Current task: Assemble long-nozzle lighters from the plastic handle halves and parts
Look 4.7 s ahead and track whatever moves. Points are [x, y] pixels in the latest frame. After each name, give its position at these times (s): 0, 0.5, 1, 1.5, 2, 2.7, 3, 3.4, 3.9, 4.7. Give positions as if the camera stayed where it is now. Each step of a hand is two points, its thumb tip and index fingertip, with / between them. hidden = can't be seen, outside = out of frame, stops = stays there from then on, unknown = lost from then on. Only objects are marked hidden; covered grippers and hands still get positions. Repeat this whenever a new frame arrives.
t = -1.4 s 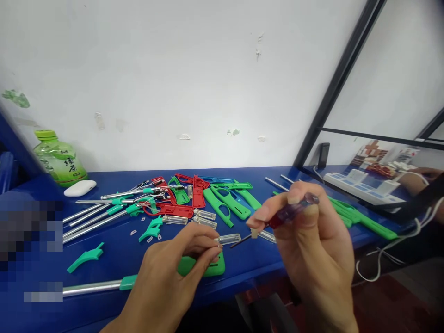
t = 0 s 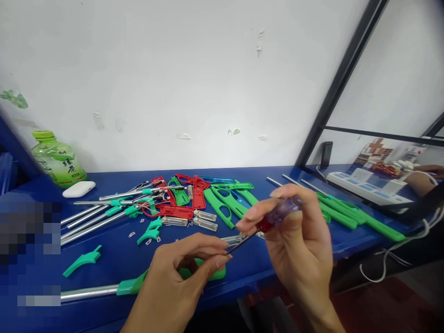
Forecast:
screwdriver with purple and red handle: [270, 220] [250, 227] [234, 232] [229, 235] [229, 223] [229, 228] [226, 228] [225, 226] [225, 230] [227, 225]
left hand: [226, 252]/[228, 248] [224, 254]/[230, 226] [215, 250]/[228, 235] [213, 259]/[223, 243] [205, 270]/[220, 251] [207, 271]/[221, 255] [207, 269]/[220, 254] stops
right hand: [292, 211]/[281, 200] [262, 216]/[258, 206] [237, 222]/[232, 220] [226, 225]/[216, 214] [221, 227]/[211, 203] [222, 230]/[217, 207] [215, 234]/[216, 206] [224, 225]/[215, 205] [227, 225]/[213, 209] [215, 230]/[212, 215]

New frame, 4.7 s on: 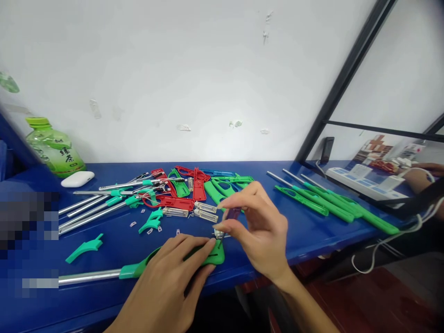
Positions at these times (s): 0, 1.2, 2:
screwdriver with purple and red handle: [231, 215] [229, 225] [230, 228]
right hand: [218, 219]/[217, 204] [230, 219]/[214, 211] [218, 230]/[208, 220]

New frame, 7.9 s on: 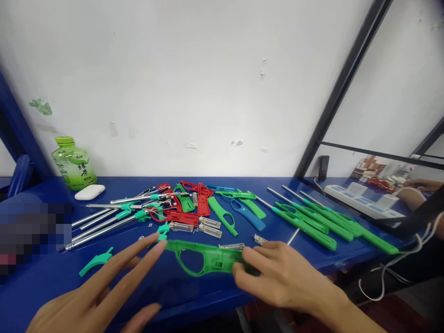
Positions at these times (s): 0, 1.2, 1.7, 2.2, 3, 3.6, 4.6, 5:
screwdriver with purple and red handle: [290, 240] [256, 200] [240, 212] [231, 221] stops
green plastic handle half: [208, 259] [182, 274] [182, 274] [182, 274] [182, 274] [163, 287] [159, 296] [160, 297]
metal nozzle tube with teal collar and wires: hidden hidden [131, 200] [138, 201] [130, 263] [118, 290] [127, 296] [131, 298]
right hand: [246, 260]/[239, 271] [256, 199]/[255, 202] [246, 219]/[241, 222] [250, 223]/[243, 223] [197, 276]/[193, 233] [148, 284]/[139, 284] [147, 288]/[145, 287] [149, 293]/[146, 290]

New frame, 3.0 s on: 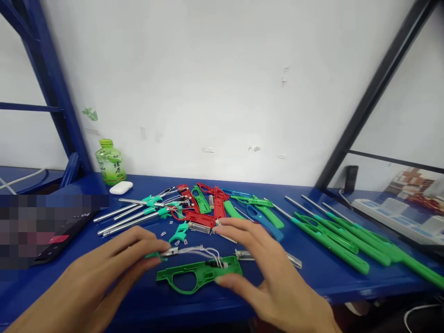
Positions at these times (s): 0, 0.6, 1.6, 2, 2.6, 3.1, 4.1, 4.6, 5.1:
green plastic handle half: [201, 273] [183, 281] [179, 290] [179, 291] [203, 283] [203, 285] [206, 279] [204, 278] [204, 274]
metal nozzle tube with teal collar and wires: [158, 253] [148, 276] [153, 284] [156, 287] [154, 286] [156, 285] [159, 282] [160, 278] [161, 273]
left hand: [155, 262]/[164, 246] [142, 277]/[156, 276] [130, 293]/[162, 286] [121, 303]/[165, 290] [138, 281]/[162, 283] [139, 283]/[163, 284] [138, 287]/[162, 279] [141, 287]/[164, 275] [172, 234]/[182, 226]
right hand: [218, 275]/[215, 233] [172, 276]/[163, 275] [171, 279]/[168, 278] [173, 284]/[169, 282] [216, 268]/[212, 269] [220, 273]/[213, 279] [210, 282]/[212, 275] [212, 276]/[209, 279] [214, 274]/[211, 275]

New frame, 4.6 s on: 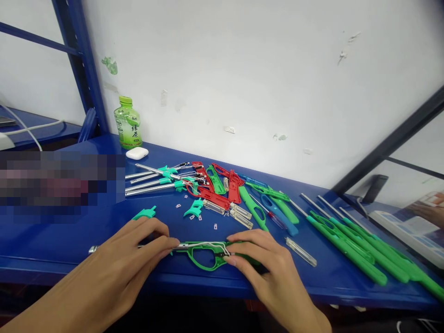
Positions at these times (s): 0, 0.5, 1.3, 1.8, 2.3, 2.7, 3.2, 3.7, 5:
teal plastic trigger: [193, 211] [194, 210] [212, 249] [213, 252] [214, 253] [214, 252] [214, 253] stops
left hand: [156, 250]/[178, 244] [187, 207]/[196, 201] [190, 236]/[211, 247] [197, 239]/[212, 250] [188, 241]/[209, 252] [181, 237]/[211, 245] [188, 243]/[211, 248] [197, 249]/[206, 254] [183, 243]/[211, 249]

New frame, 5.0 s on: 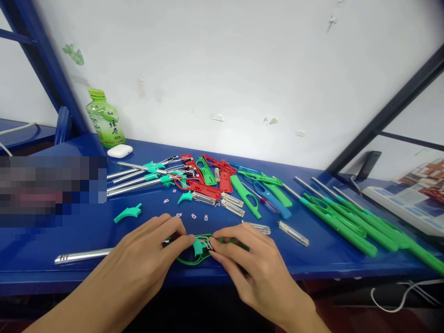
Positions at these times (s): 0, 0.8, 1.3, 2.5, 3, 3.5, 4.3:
metal nozzle tube with teal collar and wires: [139, 249] [141, 246] [161, 243] [141, 253] stops
clear plastic fuel tank: [257, 228] [257, 228] [257, 228] [248, 197] [235, 186] [235, 176] [223, 180]
small pale plastic clip: [179, 215] [179, 215] [179, 215] [179, 212] [201, 168] [208, 172] [207, 179]
left hand: [168, 239]/[198, 242] [181, 239]/[200, 235] [166, 237]/[180, 228] [176, 206]/[173, 218] [203, 167]/[201, 175] [217, 168]/[209, 174] [215, 168]/[183, 185]
right hand: [216, 253]/[209, 250] [245, 229]/[233, 223] [265, 175]/[262, 174] [251, 201]/[245, 197] [226, 192]/[223, 194] [225, 186]/[219, 181] [232, 185]/[211, 180]

